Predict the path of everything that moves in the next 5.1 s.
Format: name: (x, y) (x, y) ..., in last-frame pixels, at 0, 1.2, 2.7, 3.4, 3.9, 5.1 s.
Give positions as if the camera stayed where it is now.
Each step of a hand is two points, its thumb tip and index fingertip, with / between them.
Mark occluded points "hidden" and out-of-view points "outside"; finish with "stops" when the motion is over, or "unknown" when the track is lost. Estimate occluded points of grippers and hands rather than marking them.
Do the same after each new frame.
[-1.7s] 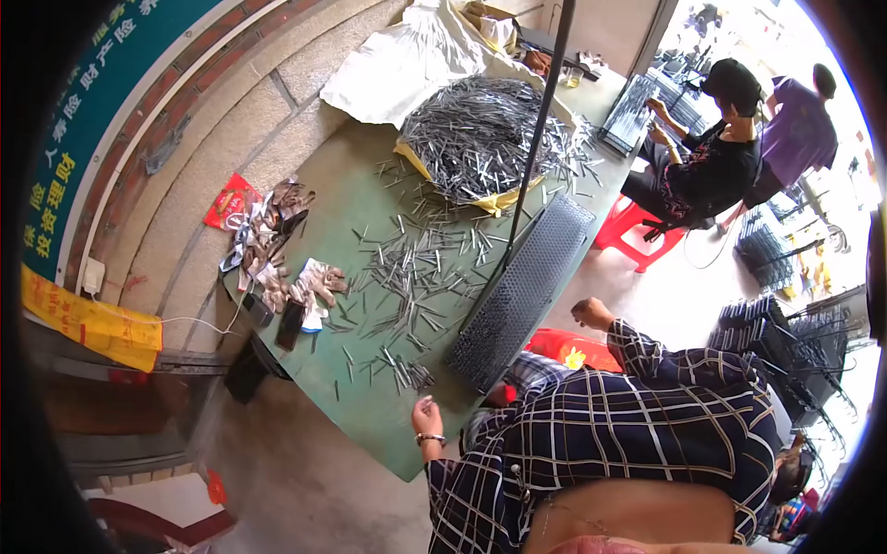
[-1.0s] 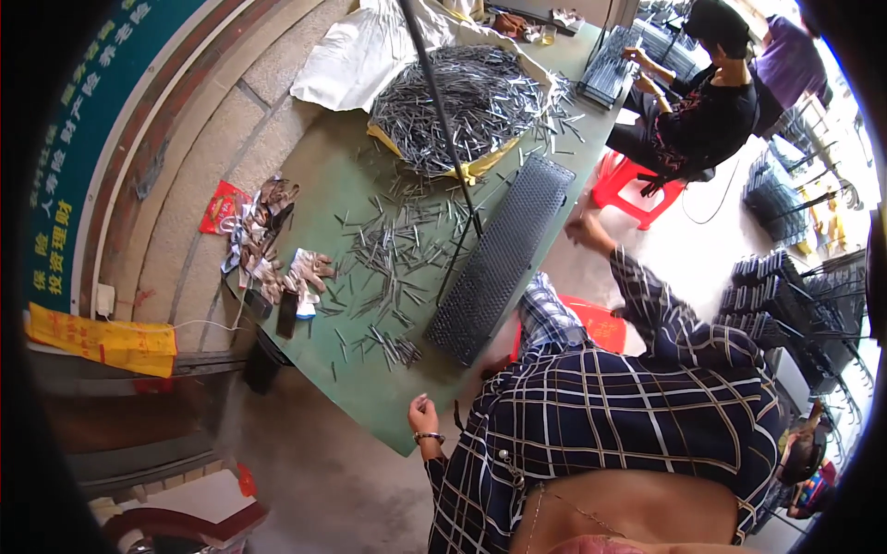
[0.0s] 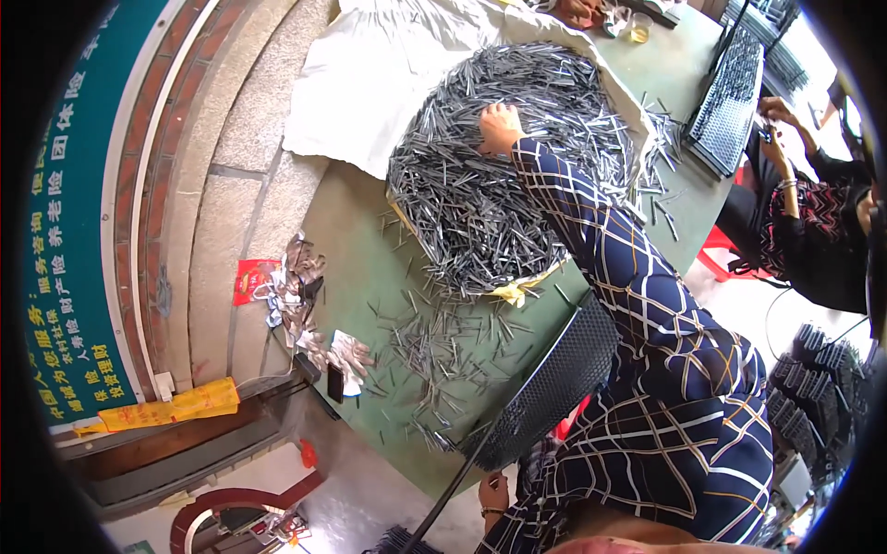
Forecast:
bundle of thin metal strips: hidden (484, 124) (426, 338) (391, 382) (423, 444) (419, 423)
left hand: (502, 474)/(495, 472) (438, 460)/(437, 456) (407, 325)/(412, 327) (376, 376)/(379, 371) (404, 449)/(403, 443) (402, 423)/(404, 416)
right hand: (483, 148)/(488, 115) (482, 152)/(482, 136) (420, 326)/(421, 307) (544, 269)/(539, 255) (492, 460)/(478, 450) (418, 402)/(407, 405)

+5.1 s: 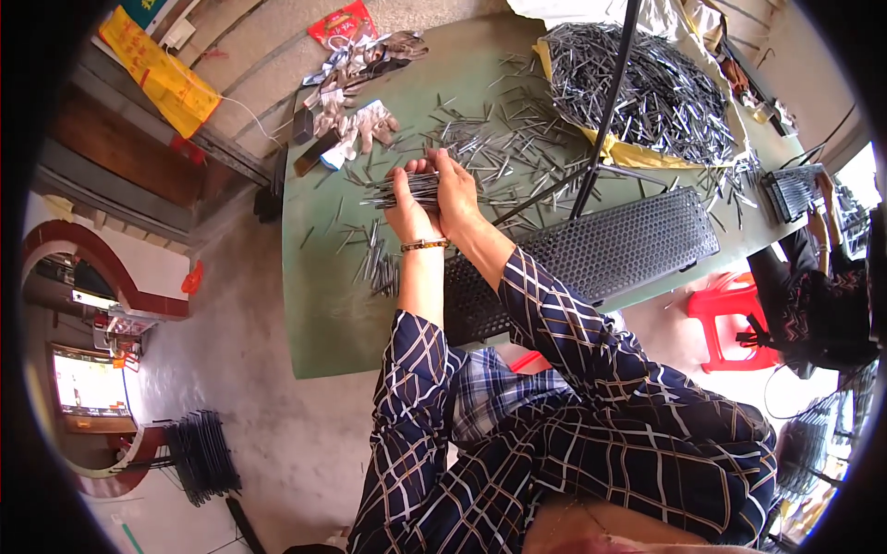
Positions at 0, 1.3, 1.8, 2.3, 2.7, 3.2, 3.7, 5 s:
black perforated rack with long rod: (575, 260) (575, 260) (558, 262) (532, 265) (528, 268) (528, 268) (534, 269) (539, 268)
bundle of thin metal strips: (412, 190) (437, 373) (459, 371) (474, 340) (320, 341) (343, 315) (360, 328) (534, 338)
left hand: (396, 169)/(404, 167) (429, 348)/(432, 347) (462, 352)/(463, 348) (480, 322)/(481, 319) (316, 326)/(317, 327) (346, 302)/(334, 302) (340, 305)/(347, 305) (541, 319)/(551, 316)
right hand: (451, 148)/(422, 155) (744, 216)/(739, 214) (725, 211)/(716, 210) (708, 218)/(701, 215) (711, 246)/(717, 236) (720, 246)/(722, 237) (673, 254)/(679, 231) (531, 228)/(518, 223)

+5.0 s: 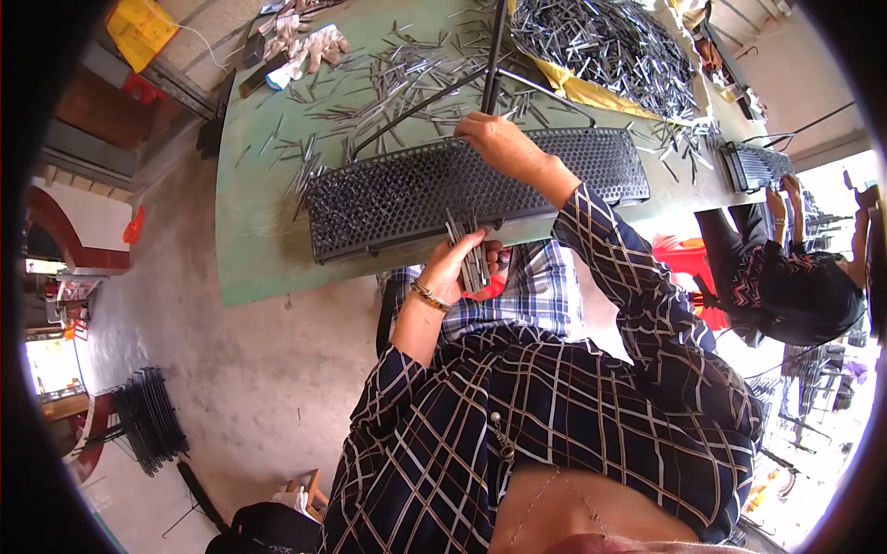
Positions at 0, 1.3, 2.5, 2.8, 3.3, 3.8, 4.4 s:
right hand: (474, 140)/(461, 135) (469, 152)/(472, 151) (469, 192)/(473, 189) (473, 195)/(478, 199) (479, 135)/(480, 133) (468, 140)/(469, 134) (459, 156)/(465, 146)

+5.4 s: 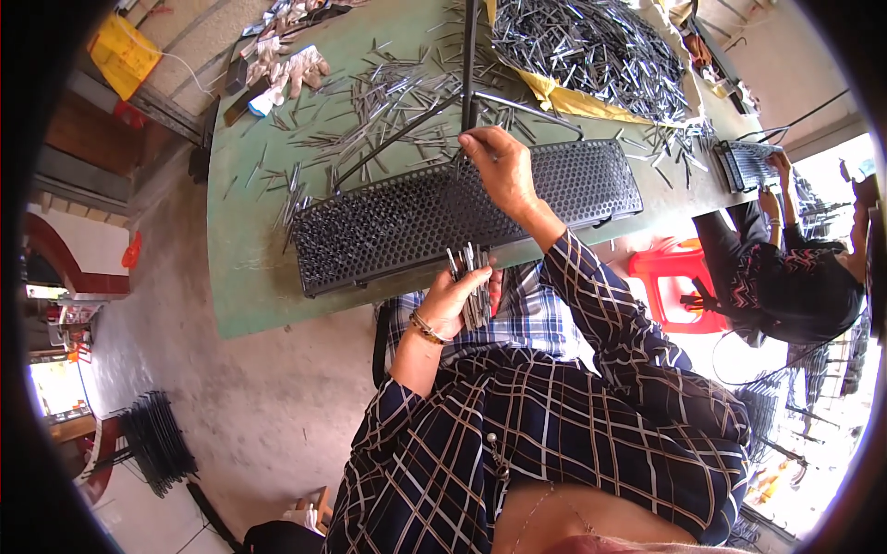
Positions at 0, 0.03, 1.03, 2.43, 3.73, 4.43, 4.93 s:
bundle of thin metal strips: (471, 285) (471, 285) (462, 275) hidden (459, 281) (456, 282) (438, 293)
left hand: (487, 270)/(495, 263) (486, 270)/(493, 262) (466, 255)/(477, 249) unknown
right hand: (462, 144)/(465, 138) (463, 143)/(466, 138) (478, 190)/(475, 191) (449, 172)/(447, 162) (447, 175)/(444, 163) (459, 180)/(452, 167) (482, 261)/(460, 247)

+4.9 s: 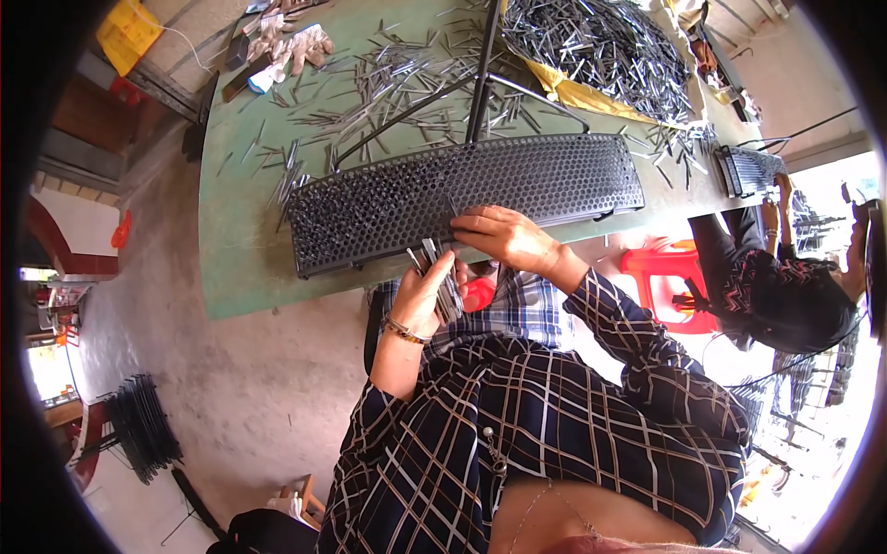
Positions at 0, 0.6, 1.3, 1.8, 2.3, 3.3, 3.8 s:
bundle of thin metal strips: (438, 278) (466, 273) (463, 266) (474, 266) (472, 270) (455, 259) (468, 265)
left hand: (449, 254)/(457, 255) (480, 254)/(486, 248) (480, 250)/(482, 239) (489, 251)/(493, 241) (489, 255)/(494, 247) (468, 235)/(473, 231) (481, 246)/(490, 245)
right hand: (484, 248)/(462, 233) (458, 151)/(459, 143) (449, 220)/(456, 216) (476, 137)/(476, 132) (464, 143)/(464, 132) (479, 192)/(475, 188) (465, 146)/(465, 136)

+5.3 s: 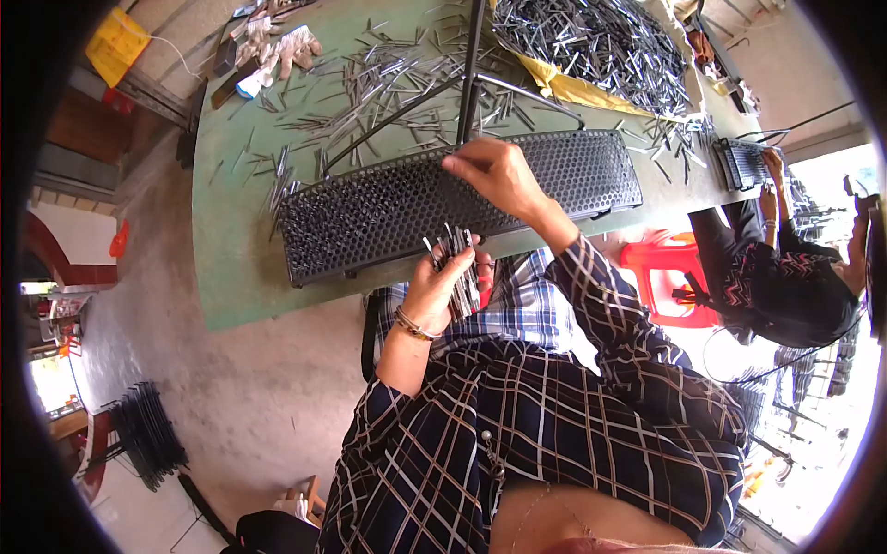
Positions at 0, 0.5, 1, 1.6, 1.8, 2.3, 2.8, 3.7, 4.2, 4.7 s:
left hand: (469, 250)/(476, 241) (478, 248)/(485, 242) (485, 259)/(492, 254) (482, 257)/(489, 244) (479, 252)/(487, 241) (475, 244)/(482, 238) (477, 245)/(479, 235) (474, 248)/(479, 240) (473, 248)/(478, 237) (482, 246)/(488, 239)
right hand: (453, 166)/(460, 160) (475, 162)/(474, 160) (465, 149)/(463, 136) (465, 154)/(464, 146) (467, 154)/(468, 146) (468, 216)/(470, 219) (471, 203)/(470, 205) (454, 157)/(454, 146) (466, 158)/(466, 149) (472, 206)/(477, 216)

